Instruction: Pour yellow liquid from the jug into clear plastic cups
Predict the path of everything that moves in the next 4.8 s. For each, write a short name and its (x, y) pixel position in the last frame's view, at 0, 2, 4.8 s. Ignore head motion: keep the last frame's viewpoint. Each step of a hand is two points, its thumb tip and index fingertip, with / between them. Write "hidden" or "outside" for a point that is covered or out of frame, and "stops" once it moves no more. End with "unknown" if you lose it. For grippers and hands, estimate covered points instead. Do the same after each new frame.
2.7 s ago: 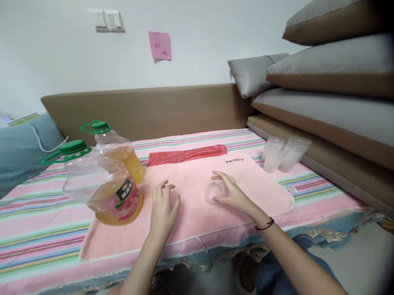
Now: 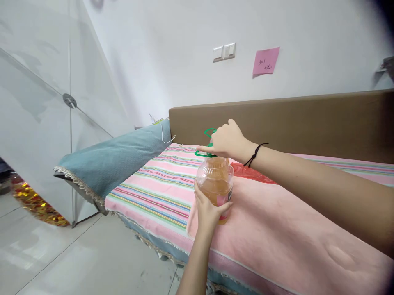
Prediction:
large plastic jug with green handle and pink label: (215, 185) (216, 183) (223, 191)
left hand: (230, 202)/(194, 180) (227, 201)/(197, 179) (201, 188)/(211, 199)
right hand: (196, 148)/(218, 149) (209, 153)/(215, 146) (240, 207)/(249, 195)

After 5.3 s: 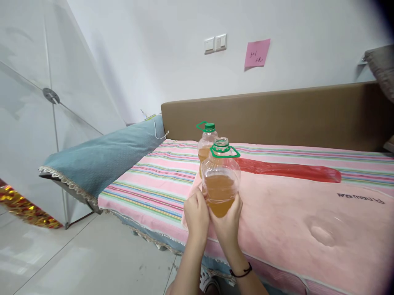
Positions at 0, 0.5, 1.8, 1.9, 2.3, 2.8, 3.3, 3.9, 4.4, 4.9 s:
large plastic jug with green handle and pink label: (220, 182) (221, 181) (233, 196) (246, 197) outside outside hidden outside outside outside
left hand: (198, 186)/(211, 197) (187, 186)/(197, 190) (205, 181)/(218, 184) (211, 182)/(226, 181) outside/(351, 206) unknown
right hand: (210, 201)/(234, 188) (205, 193)/(240, 186) (227, 214)/(247, 183) (239, 219)/(263, 184) outside outside unknown

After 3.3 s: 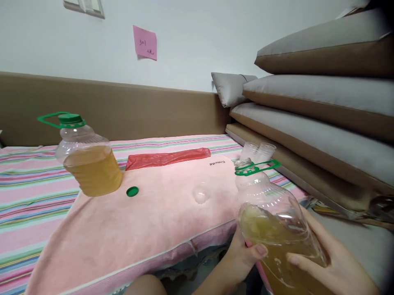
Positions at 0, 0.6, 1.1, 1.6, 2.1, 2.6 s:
large plastic jug with green handle and pink label: (281, 234) (267, 236) (268, 246) (266, 245) (264, 243) (263, 242)
left hand: (267, 250)/(271, 218) (248, 240)/(259, 218) (239, 239)/(255, 226) (237, 240)/(253, 225) (234, 240)/(256, 231) (233, 242)/(254, 231)
right hand: (284, 245)/(291, 201) (269, 238)/(271, 195) (257, 234)/(256, 194) (253, 233)/(252, 194) (251, 233)/(251, 194) (250, 234)/(250, 194)

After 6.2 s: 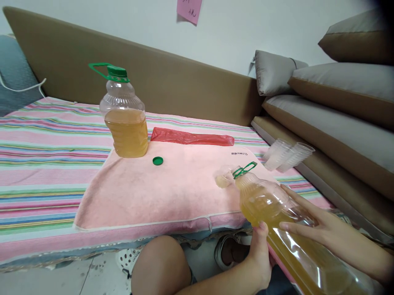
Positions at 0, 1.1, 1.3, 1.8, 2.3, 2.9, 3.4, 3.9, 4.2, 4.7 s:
large plastic jug with green handle and pink label: (291, 231) (294, 227) (292, 226) (261, 201) (168, 165) (126, 164) (119, 164) (105, 161) stops
left hand: (258, 222)/(275, 216) (261, 211)/(276, 206) (267, 209)/(279, 204) (262, 218)/(246, 181) (153, 195)/(151, 160) (97, 182)/(104, 158) (99, 176)/(103, 161) (84, 176)/(36, 147) (206, 189)/(214, 182) (230, 184)/(222, 170)

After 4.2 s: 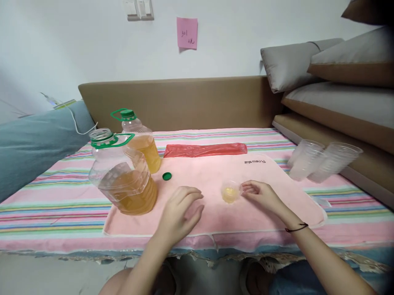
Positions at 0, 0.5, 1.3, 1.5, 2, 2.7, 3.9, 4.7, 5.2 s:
clear plastic cup: (231, 192) (230, 190) (259, 154) (258, 149) (261, 149) hidden (264, 154) stops
clear plastic cup: hidden hidden hidden hidden hidden (322, 143) (276, 141) (225, 196) (228, 199)
left hand: (197, 207)/(203, 200) (237, 198)/(229, 183) (263, 152)/(257, 149) (261, 145)/(258, 144) (264, 144)/(260, 142) (310, 146)/(298, 128) (285, 147)/(263, 119) (233, 201)/(215, 176) (218, 188)/(208, 174)
right hand: (243, 193)/(241, 188) (245, 193)/(241, 189) (272, 172)/(271, 168) (274, 170)/(273, 164) (277, 169)/(276, 162) (322, 164)/(319, 162) (321, 164)/(322, 162) (267, 170)/(271, 164) (263, 172)/(268, 166)

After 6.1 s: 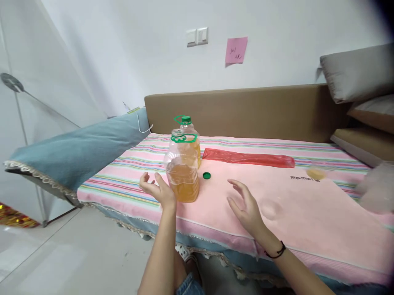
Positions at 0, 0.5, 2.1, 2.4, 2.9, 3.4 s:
large plastic jug with green handle and pink label: (182, 170) (181, 171) outside outside outside outside
left hand: (157, 173)/(150, 173) (159, 165)/(174, 167) outside/(353, 259) outside outside outside
right hand: (229, 197)/(230, 181) (179, 184)/(189, 163) outside outside outside outside

